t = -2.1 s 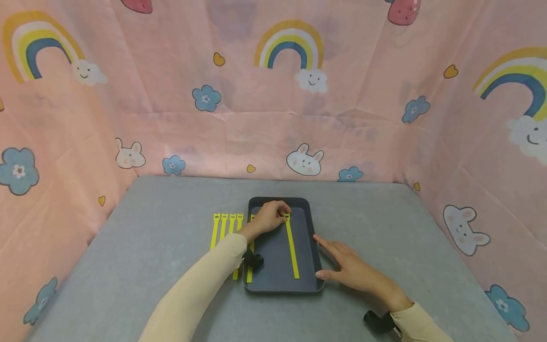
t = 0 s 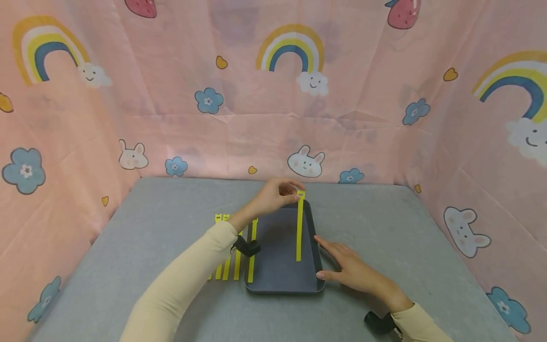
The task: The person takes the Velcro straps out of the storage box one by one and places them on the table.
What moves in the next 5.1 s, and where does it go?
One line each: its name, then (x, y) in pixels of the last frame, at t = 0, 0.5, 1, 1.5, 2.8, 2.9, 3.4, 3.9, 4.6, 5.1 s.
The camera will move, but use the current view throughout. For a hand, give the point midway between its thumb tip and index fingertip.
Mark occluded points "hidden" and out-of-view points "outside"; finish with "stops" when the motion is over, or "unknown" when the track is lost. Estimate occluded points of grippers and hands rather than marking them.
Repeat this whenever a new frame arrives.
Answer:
yellow Velcro strap: (300, 226) (295, 216) (269, 209) (233, 208) (192, 243) (193, 242) (199, 244) (204, 245) stops
left hand: (310, 193) (302, 184) (273, 175) (237, 175) (204, 207) (206, 208) (213, 209) (218, 212) stops

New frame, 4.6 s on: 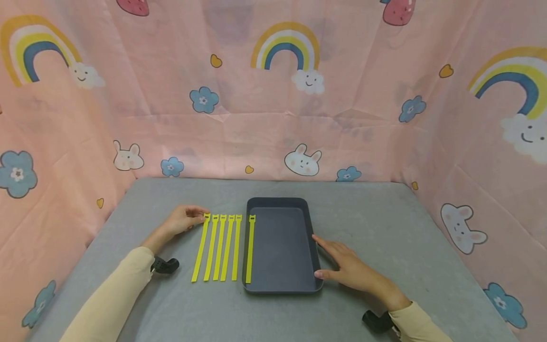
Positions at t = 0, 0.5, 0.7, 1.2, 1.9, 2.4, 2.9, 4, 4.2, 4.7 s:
yellow Velcro strap: (250, 249) (250, 249) (250, 249) (250, 249) (250, 249) (250, 249) (264, 248) (278, 247) stops
left hand: (216, 215) (216, 216) (216, 216) (219, 203) (278, 210) (290, 222) (302, 220) (295, 207) (292, 217) (298, 216)

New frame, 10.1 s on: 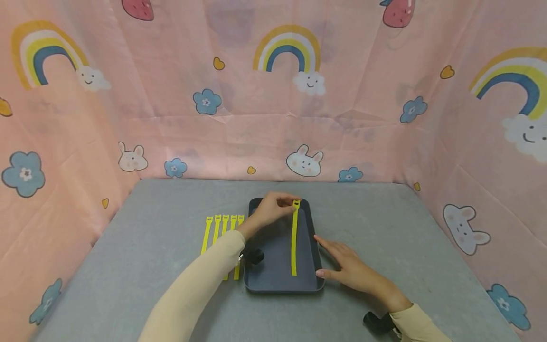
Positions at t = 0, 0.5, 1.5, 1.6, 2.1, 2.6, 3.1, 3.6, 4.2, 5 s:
yellow Velcro strap: (294, 237) (289, 229) (252, 216) (248, 214) (225, 220) (195, 231) (189, 242) (192, 248) stops
left hand: (305, 204) (301, 194) (261, 180) (257, 180) (234, 185) (206, 195) (203, 206) (208, 212) (213, 214) (212, 216)

